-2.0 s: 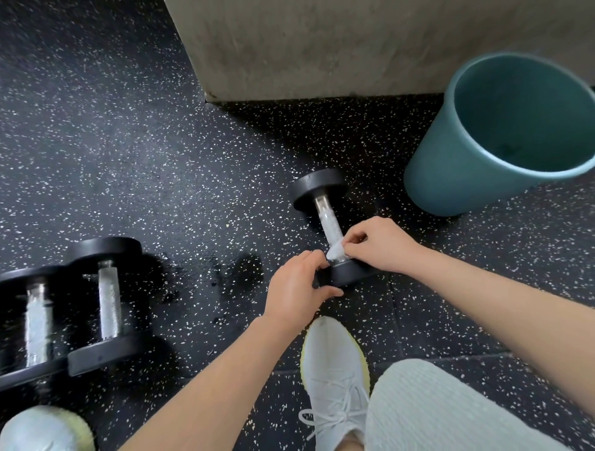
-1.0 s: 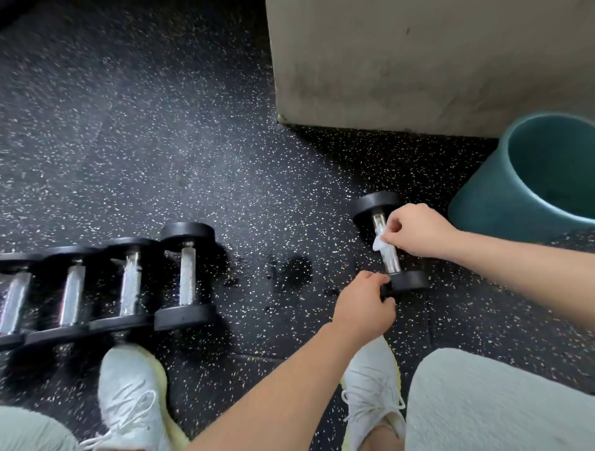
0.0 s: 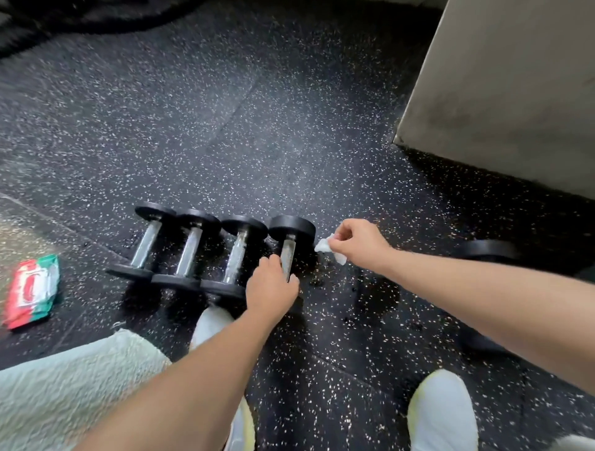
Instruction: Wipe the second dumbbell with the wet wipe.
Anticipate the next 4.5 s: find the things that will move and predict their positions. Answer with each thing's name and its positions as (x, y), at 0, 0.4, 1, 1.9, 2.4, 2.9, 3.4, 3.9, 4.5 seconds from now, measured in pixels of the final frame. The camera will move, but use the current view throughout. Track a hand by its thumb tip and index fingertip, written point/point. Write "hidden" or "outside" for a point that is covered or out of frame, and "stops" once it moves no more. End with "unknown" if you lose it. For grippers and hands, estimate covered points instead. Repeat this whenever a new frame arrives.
white wet wipe: (329, 248) (298, 251) (283, 245) (281, 251) (285, 249) (283, 252) (281, 259) (279, 282) (282, 286)
left hand: (295, 276)/(281, 272) (292, 274)/(283, 275) (285, 279)/(279, 267) (282, 278)/(277, 265) (287, 278)/(280, 264) (286, 286)/(274, 277) (291, 301)/(254, 297) (302, 306)/(260, 296) (309, 307)/(265, 299)
right hand: (333, 242)/(338, 245) (302, 247)/(305, 248) (290, 246)/(287, 248) (289, 261)/(288, 257) (291, 252)/(290, 253) (290, 255)/(287, 255) (288, 261)/(288, 265) (288, 284)/(285, 285) (293, 288)/(288, 290)

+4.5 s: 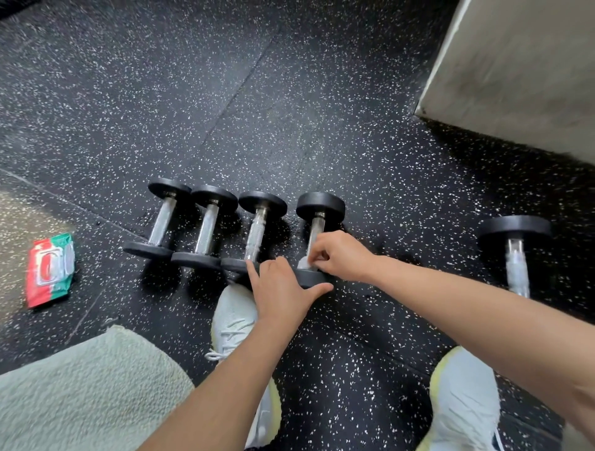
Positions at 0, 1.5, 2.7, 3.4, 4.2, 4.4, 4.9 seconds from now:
white wet wipe: (305, 263) (316, 258) (324, 243) (326, 249) (318, 254) (322, 233) (330, 233)
black dumbbell with chrome handle: (315, 241) (331, 244) (336, 246) (339, 247) (330, 246) (331, 247) (338, 247)
left hand: (335, 283)/(288, 276) (343, 282)/(304, 267) (345, 285)/(304, 278) (357, 286)/(314, 286) (333, 280)/(307, 274) (334, 281)/(308, 277) (350, 281)/(309, 272)
right hand: (316, 265)/(311, 267) (329, 256)/(323, 259) (334, 244)/(331, 245) (335, 250)/(331, 251) (327, 256)/(321, 256) (330, 233)/(327, 234) (337, 236)/(334, 238)

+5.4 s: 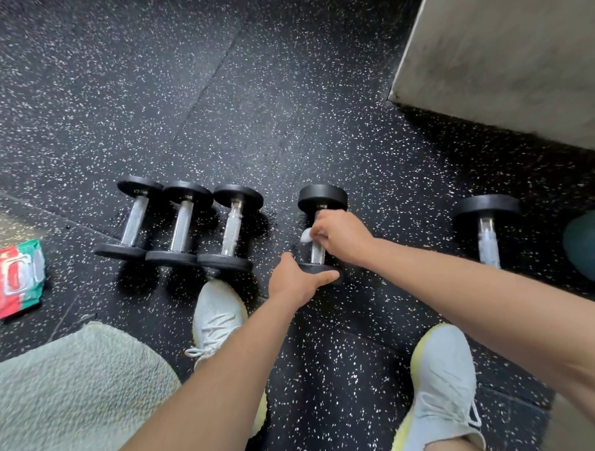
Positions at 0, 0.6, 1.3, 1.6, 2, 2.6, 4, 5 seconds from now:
white wet wipe: (307, 235) (311, 250) (318, 228) (322, 252) (323, 253) (324, 246) (333, 230) (337, 235)
black dumbbell with chrome handle: (319, 236) (323, 237) (329, 239) (334, 238) (335, 237) (338, 240) (344, 240) (348, 241)
left hand: (338, 273)/(293, 259) (338, 274)/(296, 262) (343, 278)/(296, 267) (357, 281)/(307, 273) (357, 282)/(305, 271) (351, 277)/(310, 271) (358, 279)/(315, 268) (362, 278)/(319, 267)
right hand: (315, 238)/(311, 240) (323, 252)/(318, 255) (325, 229)/(321, 231) (332, 252)/(328, 256) (332, 256)/(327, 259) (334, 246)/(331, 248) (354, 235)/(345, 235) (346, 230)/(348, 236)

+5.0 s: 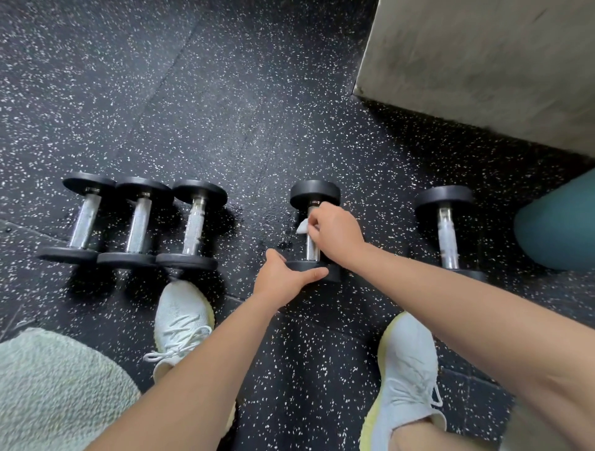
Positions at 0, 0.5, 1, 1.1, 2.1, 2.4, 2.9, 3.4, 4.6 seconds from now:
white wet wipe: (303, 227) (310, 228) (312, 238) (312, 225) (320, 235) (333, 235) (328, 239) (335, 241) (347, 253)
black dumbbell with chrome handle: (313, 233) (318, 233) (321, 233) (321, 233) (330, 233) (338, 231) (338, 231) (345, 232) (356, 231)
left hand: (328, 269)/(286, 261) (324, 274)/(290, 261) (334, 274)/(298, 272) (335, 274)/(297, 273) (345, 277)/(304, 270) (362, 276)/(318, 270) (360, 279)/(312, 264) (360, 280)/(323, 267) (364, 269)/(330, 262)
right hand: (312, 222)/(314, 228) (316, 225)/(315, 226) (320, 236)/(317, 237) (319, 222)/(315, 223) (333, 231)/(330, 234) (340, 232)/(339, 233) (334, 242)/(337, 242) (342, 244)/(343, 242) (356, 251)/(353, 251)

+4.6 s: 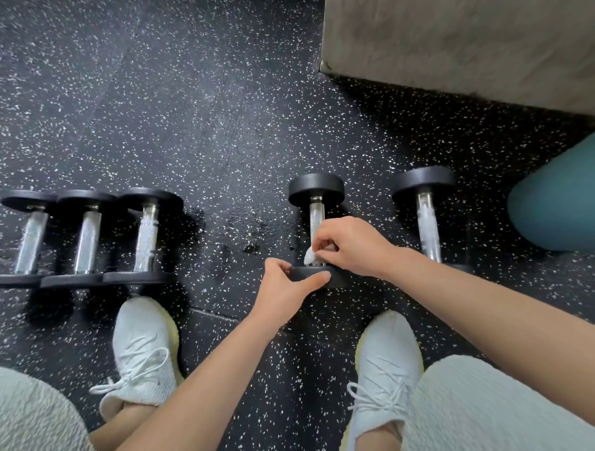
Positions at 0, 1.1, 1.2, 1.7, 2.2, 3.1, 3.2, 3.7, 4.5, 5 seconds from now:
white wet wipe: (311, 257) (325, 239) (325, 230) (334, 229) (342, 225) (357, 249) (358, 247) (360, 234) (367, 201) (361, 203)
black dumbbell with chrome handle: (318, 231) (336, 232) (337, 232) (346, 232) (352, 232) (365, 230) stops
left hand: (327, 275)/(293, 267) (339, 292)/(303, 255) (340, 292)/(306, 254) (346, 292)/(322, 256) (353, 292)/(327, 265) (356, 293)/(340, 264) (360, 293)/(343, 263) (372, 295)/(358, 265) (372, 295)/(355, 267) (369, 295)/(353, 268)
right hand: (320, 253)/(317, 253) (335, 240)/(335, 241) (335, 231)/(335, 232) (344, 230)/(343, 231) (349, 227)/(351, 226) (366, 247)/(367, 246) (367, 244)/(368, 245) (368, 236)/(368, 236) (375, 199)/(373, 201) (358, 198)/(373, 207)

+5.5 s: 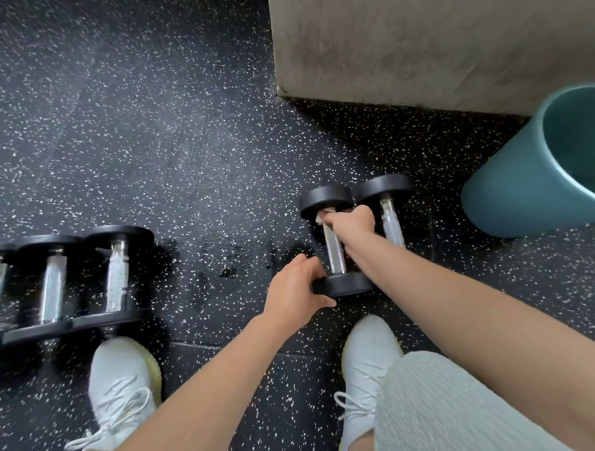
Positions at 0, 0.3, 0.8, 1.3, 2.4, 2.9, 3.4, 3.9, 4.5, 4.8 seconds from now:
white wet wipe: (323, 217) (326, 218) (312, 218) (318, 218) (330, 269) (328, 270) (326, 272) (323, 274) (337, 268) (302, 252)
black dumbbell with chrome handle: (334, 242) (335, 242) (325, 244) (329, 242) (331, 240) (331, 239) (329, 240) (325, 241) (326, 242) (324, 258)
left hand: (337, 304)/(320, 280) (338, 302)/(322, 280) (323, 305)/(309, 281) (328, 302)/(314, 280) (331, 301)/(318, 279) (333, 301)/(324, 275) (329, 302)/(316, 280) (322, 302)/(310, 282) (326, 306)/(320, 276) (308, 335)/(323, 299)
right hand: (319, 214)/(340, 216) (328, 216)/(326, 219) (318, 216)/(335, 215) (318, 218)/(316, 221) (334, 271)/(349, 253) (333, 259)/(331, 244) (319, 278)/(343, 268) (327, 266)/(338, 259) (351, 261)/(356, 263) (295, 252)/(302, 249)

